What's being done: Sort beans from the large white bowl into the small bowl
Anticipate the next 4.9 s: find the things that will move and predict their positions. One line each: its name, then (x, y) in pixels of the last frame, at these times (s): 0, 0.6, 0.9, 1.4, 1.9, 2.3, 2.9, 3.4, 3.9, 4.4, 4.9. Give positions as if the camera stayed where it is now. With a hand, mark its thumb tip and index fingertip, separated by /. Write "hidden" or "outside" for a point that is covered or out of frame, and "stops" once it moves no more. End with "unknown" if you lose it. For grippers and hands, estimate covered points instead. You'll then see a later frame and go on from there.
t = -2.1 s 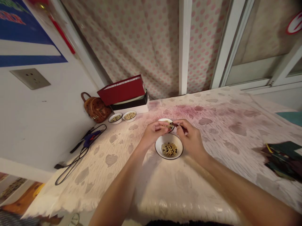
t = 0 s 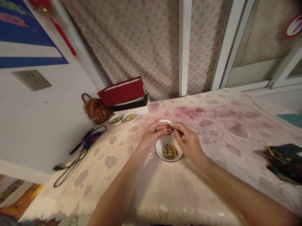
small dark brown flat tool: (173, 129) (173, 128) (173, 129) (180, 124) stops
left hand: (169, 129)/(167, 125) (169, 130)/(167, 125) (168, 129)/(166, 125) (168, 134)/(171, 133) (167, 123)/(174, 124) (167, 126)/(170, 125) (163, 122)/(167, 121) (162, 122)/(167, 123) (165, 125)/(166, 126) (162, 127)/(162, 133) (166, 129)/(166, 129)
right hand: (175, 131)/(170, 127) (175, 131)/(170, 127) (176, 131)/(171, 127) (183, 125)/(179, 122) (182, 126)/(179, 122) stops

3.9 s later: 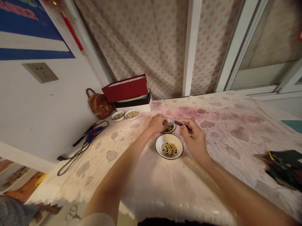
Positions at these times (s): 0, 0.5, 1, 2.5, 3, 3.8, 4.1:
small dark brown flat tool: (180, 124) (180, 124) (180, 123) (175, 125) (172, 128) stops
left hand: (167, 124)/(167, 125) (163, 126)/(163, 131) (167, 128)/(167, 128) (170, 128)/(169, 127) (170, 131)/(169, 130) (171, 132)/(167, 133) (171, 133)/(167, 133)
right hand: (182, 126)/(178, 123) (182, 126)/(178, 123) (183, 126)/(179, 123) (177, 128)/(176, 129) (175, 131)/(173, 131) (175, 131)/(171, 130) (175, 131)/(171, 130)

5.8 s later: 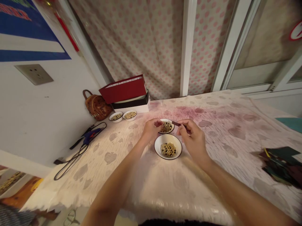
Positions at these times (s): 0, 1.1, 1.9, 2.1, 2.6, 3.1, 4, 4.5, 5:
small dark brown flat tool: (177, 124) (175, 125) (177, 124) (179, 122) (179, 122) (179, 122) (172, 127) (173, 127) (178, 123)
left hand: (163, 127)/(163, 125) (171, 127)/(172, 128) (173, 131)/(174, 131) (174, 142)/(175, 142) (170, 130)/(169, 129) (165, 126)/(166, 126) (170, 128)/(169, 123) (170, 128)/(168, 124) (172, 137)/(173, 132)
right hand: (180, 126)/(177, 125) (177, 128)/(172, 123) (180, 127)/(175, 122) (182, 126)/(177, 121) (182, 125)/(178, 121) (182, 125)/(178, 121) (175, 130)/(169, 125) (176, 130)/(170, 125) (181, 126)/(176, 122)

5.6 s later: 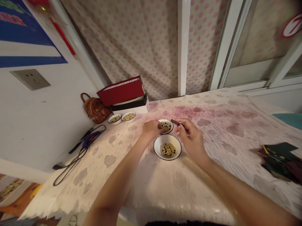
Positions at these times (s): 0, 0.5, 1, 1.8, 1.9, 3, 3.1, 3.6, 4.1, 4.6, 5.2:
small dark brown flat tool: (176, 122) (176, 123) (172, 126) (171, 127) (171, 127) (176, 126) (176, 126) (177, 126) (175, 123) (172, 126) (170, 128)
left hand: (164, 132)/(162, 131) (166, 126)/(165, 126) (171, 130)/(170, 129) (171, 132)/(167, 131) (171, 131)/(167, 131) (162, 132)/(160, 131) (164, 132)/(161, 131) (164, 126)/(165, 127) (166, 124)/(164, 132) (168, 128)/(166, 131) (170, 132)/(169, 132)
right hand: (180, 126)/(175, 122) (179, 126)/(174, 122) (175, 129)/(169, 125) (175, 129)/(169, 127) (175, 129)/(169, 127) (180, 127)/(173, 125) (179, 127)/(173, 125) (180, 127)/(173, 125) (179, 126)/(173, 122) (177, 128)/(171, 124) (175, 131)/(168, 128)

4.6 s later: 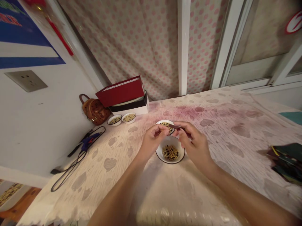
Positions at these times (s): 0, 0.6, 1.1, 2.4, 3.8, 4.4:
left hand: (170, 129)/(168, 133) (173, 134)/(171, 134) (172, 134)/(170, 134) (170, 130)/(170, 128) (171, 133)/(169, 126) (171, 133)/(168, 126)

